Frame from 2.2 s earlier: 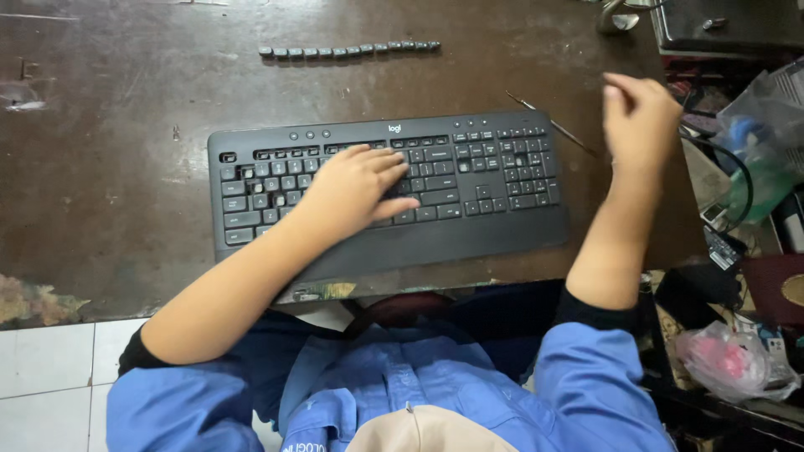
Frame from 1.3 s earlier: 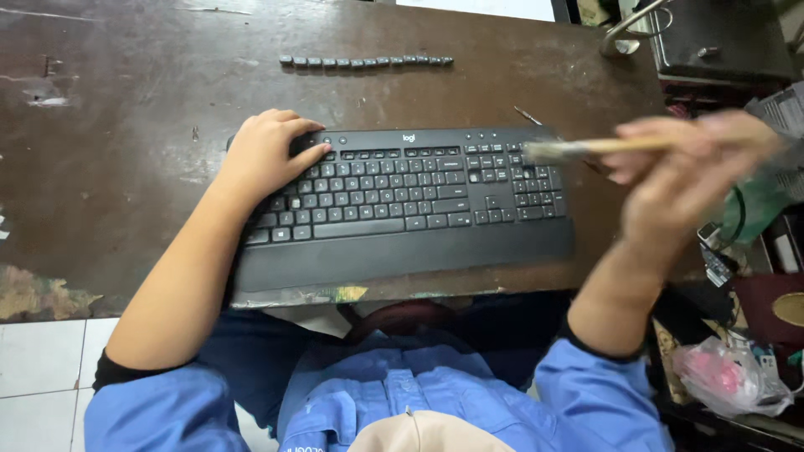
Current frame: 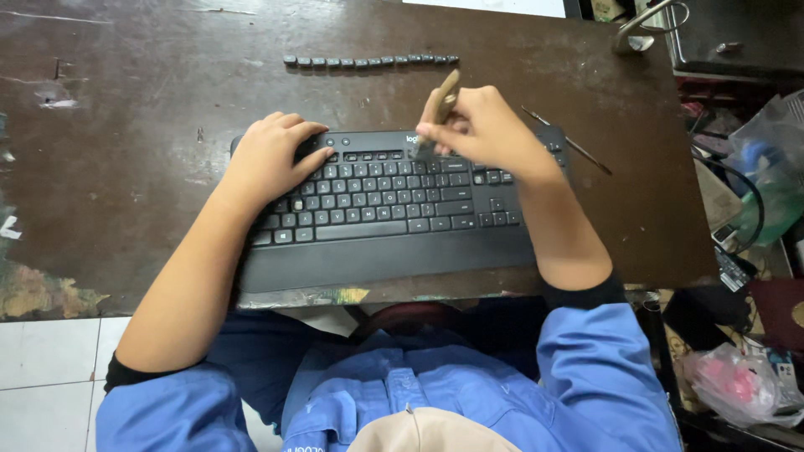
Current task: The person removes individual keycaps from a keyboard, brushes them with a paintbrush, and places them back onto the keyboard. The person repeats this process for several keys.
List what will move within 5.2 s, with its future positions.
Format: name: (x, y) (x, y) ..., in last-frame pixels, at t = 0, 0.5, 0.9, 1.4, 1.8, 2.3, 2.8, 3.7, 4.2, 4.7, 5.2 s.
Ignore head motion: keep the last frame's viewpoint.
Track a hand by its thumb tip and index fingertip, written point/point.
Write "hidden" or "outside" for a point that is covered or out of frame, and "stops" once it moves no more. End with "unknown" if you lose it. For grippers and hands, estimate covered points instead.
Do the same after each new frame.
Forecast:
wide wooden-handled paintbrush: (437, 117) (491, 71) (454, 110) (447, 114) (485, 89) (464, 104) (496, 86) (413, 132) (419, 125) (458, 100) (420, 132)
right hand: (420, 132)/(427, 132) (474, 70)/(475, 73) (438, 120)/(455, 122) (433, 120)/(448, 124) (467, 94)/(468, 103) (447, 110)/(462, 112) (474, 93)/(472, 104) (395, 139)/(402, 148) (407, 129)/(408, 130) (449, 99)/(439, 98) (402, 137)/(406, 143)

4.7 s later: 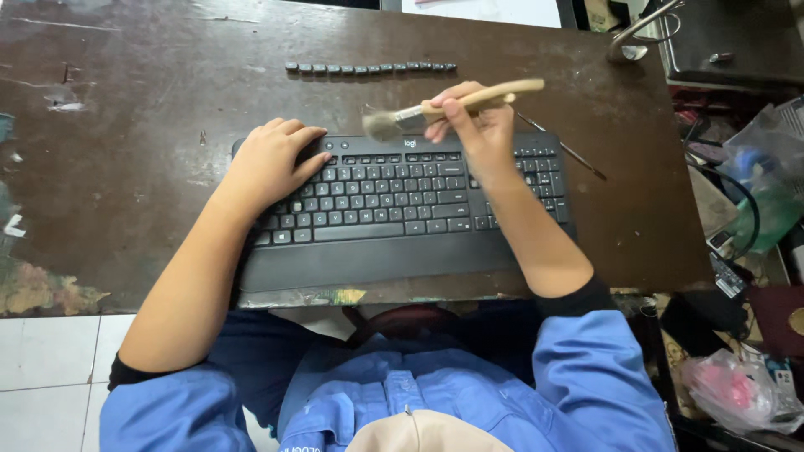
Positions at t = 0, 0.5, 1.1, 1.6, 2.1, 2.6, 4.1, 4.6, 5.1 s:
wide wooden-handled paintbrush: (452, 105) (416, 136) (421, 130) (418, 133) (433, 124) (430, 125) (281, 147) (263, 132) (263, 136)
left hand: (327, 157)/(323, 134) (322, 158)/(324, 135) (322, 158)/(324, 136) (322, 157)/(322, 136) (322, 158)/(323, 136) (321, 158)/(323, 136) (267, 134)/(243, 147) (260, 136)/(243, 147) (258, 134)/(240, 147)
right hand: (444, 104)/(434, 103) (398, 141)/(402, 146) (405, 133)/(402, 135) (403, 135)/(402, 138) (414, 123)/(416, 128) (413, 128)/(414, 132) (267, 158)/(265, 162) (250, 146)/(260, 148) (262, 139)/(264, 134)

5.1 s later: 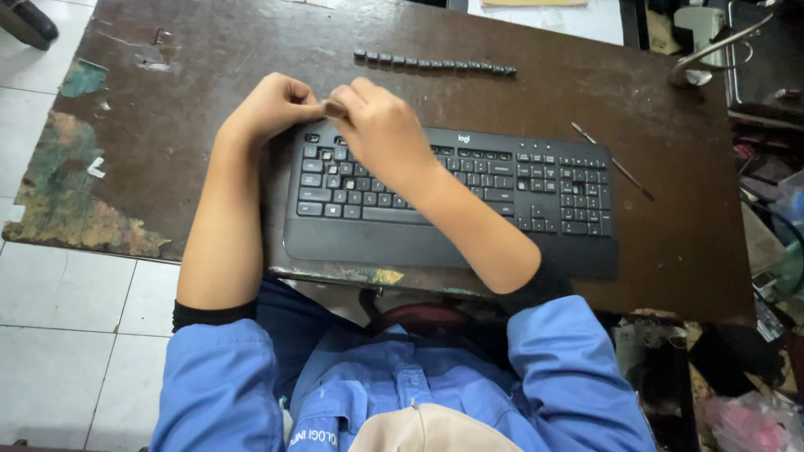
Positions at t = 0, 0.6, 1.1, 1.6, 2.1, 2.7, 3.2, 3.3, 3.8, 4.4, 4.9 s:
wide wooden-handled paintbrush: (335, 112) (498, 117) (659, 110) (521, 62) (504, 123) (522, 169) (549, 126) (548, 119) (575, 127) (561, 131) (555, 142)
small black keycap: (510, 70) (510, 70) (510, 70) (513, 73) (507, 94) (495, 137) (469, 87) (467, 87) (475, 129) hidden hidden
left hand: (324, 112)/(306, 122) (335, 113)/(306, 122) (336, 113)/(306, 121) (464, 110)/(461, 98) (482, 132)/(483, 109) (488, 147)/(498, 134) (465, 97)/(466, 85) (466, 98)/(466, 84) (472, 144)/(476, 126) (466, 133)/(478, 110) (470, 134)/(479, 111)
right hand: (334, 114)/(337, 109) (491, 128)/(494, 129) (650, 123)/(662, 130) (510, 83)/(512, 48) (500, 115)/(497, 102) (495, 141)/(491, 130) (518, 109)/(510, 106) (512, 109)/(510, 113) (539, 113)/(527, 122) (515, 123)/(515, 126) (509, 136)/(510, 135)

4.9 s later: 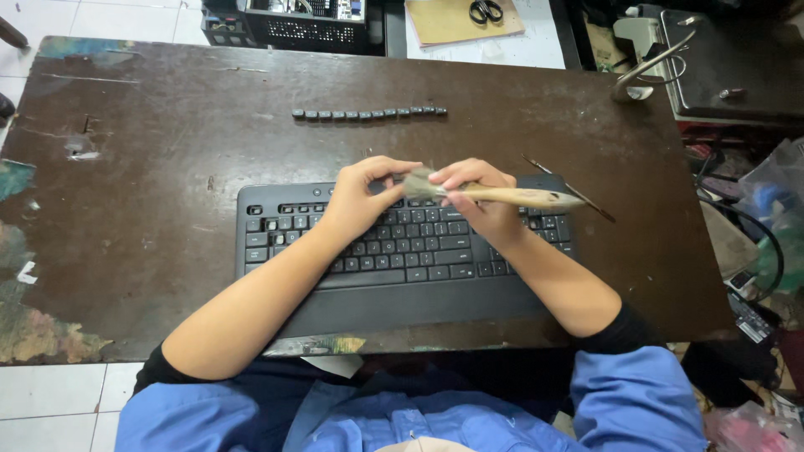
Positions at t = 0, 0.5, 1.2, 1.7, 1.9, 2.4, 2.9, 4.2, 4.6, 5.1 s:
wide wooden-handled paintbrush: (492, 193) (498, 194) (507, 181) (516, 179) (520, 186) (521, 181) (516, 190) (497, 217) (499, 214) (492, 225)
left hand: (411, 189)/(417, 166) (409, 190)/(414, 169) (415, 183)/(420, 166) (422, 194)/(424, 177) (417, 191)/(417, 176) (415, 187)/(414, 173) (419, 191)/(418, 179) (414, 170)/(415, 157) (413, 177)/(414, 163) (411, 178)/(413, 165)
right hand: (444, 193)/(448, 189) (454, 193)/(452, 192) (467, 168)/(463, 172) (499, 166)/(472, 176) (507, 170)/(473, 182) (505, 160)/(479, 180) (499, 172)/(474, 190) (476, 206)/(460, 206) (479, 202)/(461, 205) (467, 210)/(455, 218)

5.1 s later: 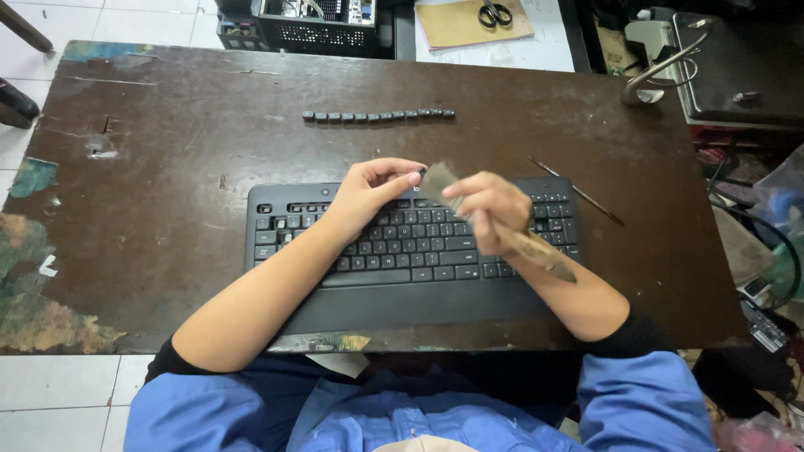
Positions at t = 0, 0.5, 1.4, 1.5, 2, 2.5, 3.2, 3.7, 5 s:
wide wooden-handled paintbrush: (498, 225) (491, 227) (492, 203) (499, 188) (508, 191) (502, 208) (497, 199) (506, 191) (506, 201)
right hand: (472, 210)/(461, 218) (466, 210)/(454, 216) (472, 182)/(459, 195) (484, 164)/(471, 178) (497, 167)/(480, 181) (487, 192)/(471, 202) (482, 171)/(467, 187) (494, 166)/(479, 179) (498, 180)/(473, 195)

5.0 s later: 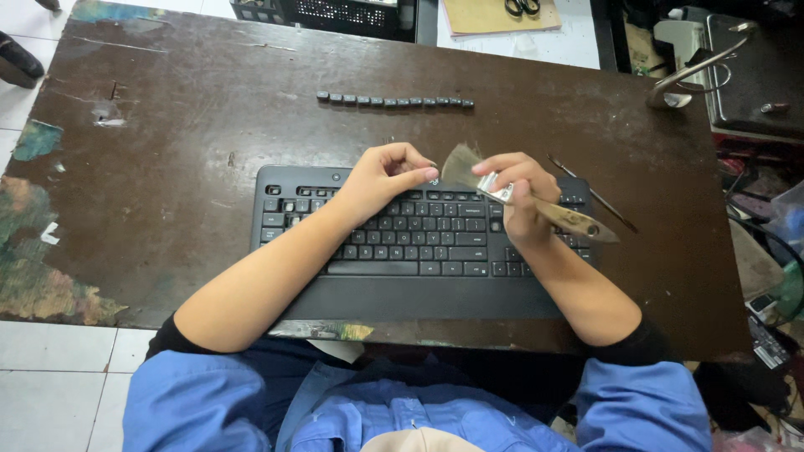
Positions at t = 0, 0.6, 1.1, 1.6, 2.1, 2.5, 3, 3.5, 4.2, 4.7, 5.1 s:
wide wooden-handled paintbrush: (528, 201) (526, 194) (519, 198) (517, 201) (510, 197) (505, 213) (509, 206) (509, 206) (506, 218) (510, 211) (515, 216)
small black keycap: (436, 168) (441, 186) (436, 165) (436, 163) (427, 169) (421, 175) (425, 175) (426, 176) (424, 174) (430, 171) (436, 162)
left hand: (433, 175)/(430, 168) (443, 201)/(438, 185) (434, 178)/(438, 155) (434, 175)/(438, 157) (430, 174)/(438, 150) (427, 178)/(437, 165) (426, 182)/(433, 168) (429, 185)/(431, 169) (430, 181)/(433, 163) (435, 181)/(439, 158) (433, 173)/(438, 154)
right hand: (522, 179)/(493, 193) (520, 170)/(489, 186) (506, 175)/(483, 189) (503, 173)/(483, 191) (486, 169)/(470, 189) (478, 194)/(462, 204) (489, 185)/(470, 198) (489, 177)/(472, 193) (484, 199)/(466, 208) (489, 185)/(468, 201) (498, 197)/(476, 204)

